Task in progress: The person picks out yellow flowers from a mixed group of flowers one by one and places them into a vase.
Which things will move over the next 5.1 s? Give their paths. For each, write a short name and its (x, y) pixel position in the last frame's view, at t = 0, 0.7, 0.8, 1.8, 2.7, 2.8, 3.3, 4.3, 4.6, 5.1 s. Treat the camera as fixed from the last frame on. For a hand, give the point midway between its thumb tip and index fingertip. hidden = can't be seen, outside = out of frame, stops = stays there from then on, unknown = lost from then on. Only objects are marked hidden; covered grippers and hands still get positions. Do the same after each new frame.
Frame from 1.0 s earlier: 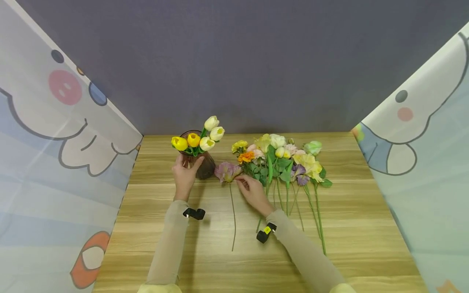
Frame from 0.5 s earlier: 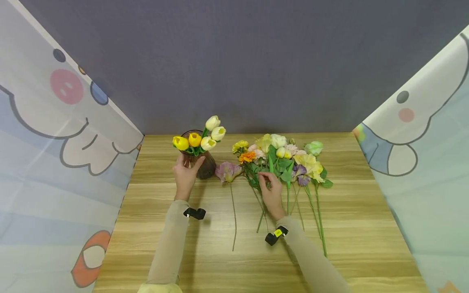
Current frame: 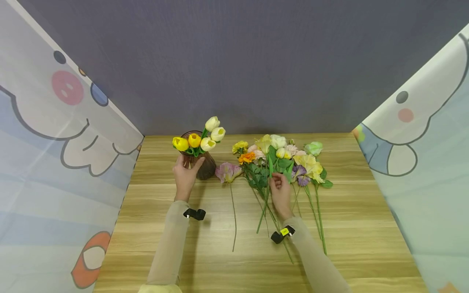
pale yellow tulip: (270, 179) (270, 179) (270, 179) (270, 180) (289, 170) (290, 168) (296, 153) (249, 135) (231, 137) (211, 155)
right hand: (272, 178) (272, 181) (272, 181) (272, 181) (291, 171) (293, 169) (292, 155) (237, 133) (214, 142) (203, 153)

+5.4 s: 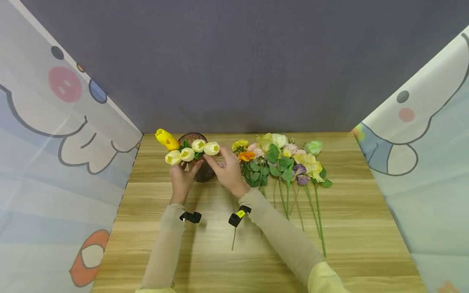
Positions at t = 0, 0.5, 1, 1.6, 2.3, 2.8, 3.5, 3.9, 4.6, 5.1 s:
right hand: (204, 153) (213, 171) (229, 179) (251, 181) (272, 182) (281, 185) (290, 186) (292, 186) (292, 186) (296, 180)

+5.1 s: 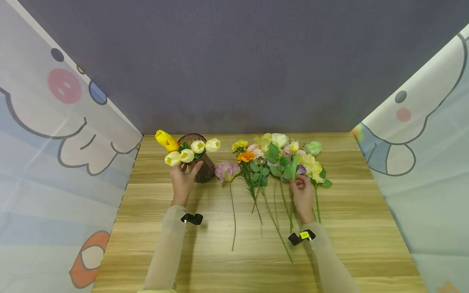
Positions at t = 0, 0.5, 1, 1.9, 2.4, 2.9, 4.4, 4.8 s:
pale yellow tulip: (292, 177) (300, 167) (302, 152) (267, 123) (239, 125) (213, 136) (197, 146) (197, 146)
right hand: (296, 180) (303, 170) (297, 157) (253, 124) (226, 127) (206, 143) (215, 164) (247, 166)

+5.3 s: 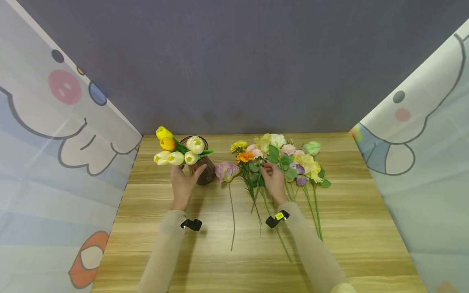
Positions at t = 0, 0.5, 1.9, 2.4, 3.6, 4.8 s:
large yellow iris: (262, 155) (262, 155) (270, 100) (257, 95) (205, 118) (209, 156)
right hand: (262, 167) (260, 170) (248, 123) (231, 118) (197, 139) (234, 170)

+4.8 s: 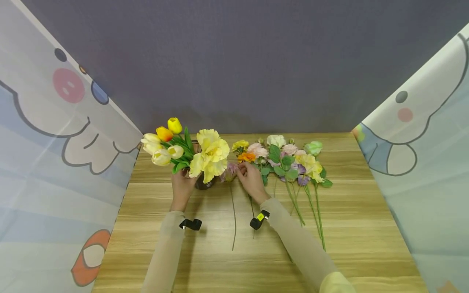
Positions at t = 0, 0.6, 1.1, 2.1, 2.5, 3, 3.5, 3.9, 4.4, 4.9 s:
orange carnation: (248, 164) (250, 171) (252, 173) (250, 172) (252, 167) (263, 152) (270, 142) (285, 139) (290, 136) (261, 140)
right hand: (235, 170) (247, 176) (249, 177) (249, 177) (251, 169) (262, 155) (269, 146) (282, 142) (286, 139) (254, 141)

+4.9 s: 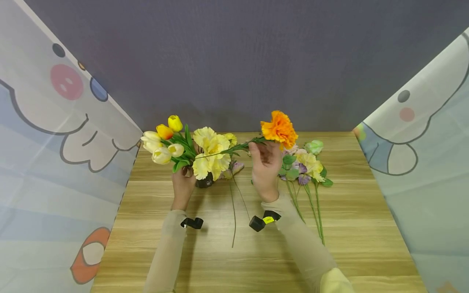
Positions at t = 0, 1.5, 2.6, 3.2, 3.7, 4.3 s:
orange carnation: (262, 139) (188, 160) (192, 156) stops
yellow carnation: (232, 159) (232, 159) (232, 159) (233, 159) (236, 161) (240, 164)
right hand: (255, 141) (194, 162) (207, 171) (229, 172) (234, 177) (237, 182)

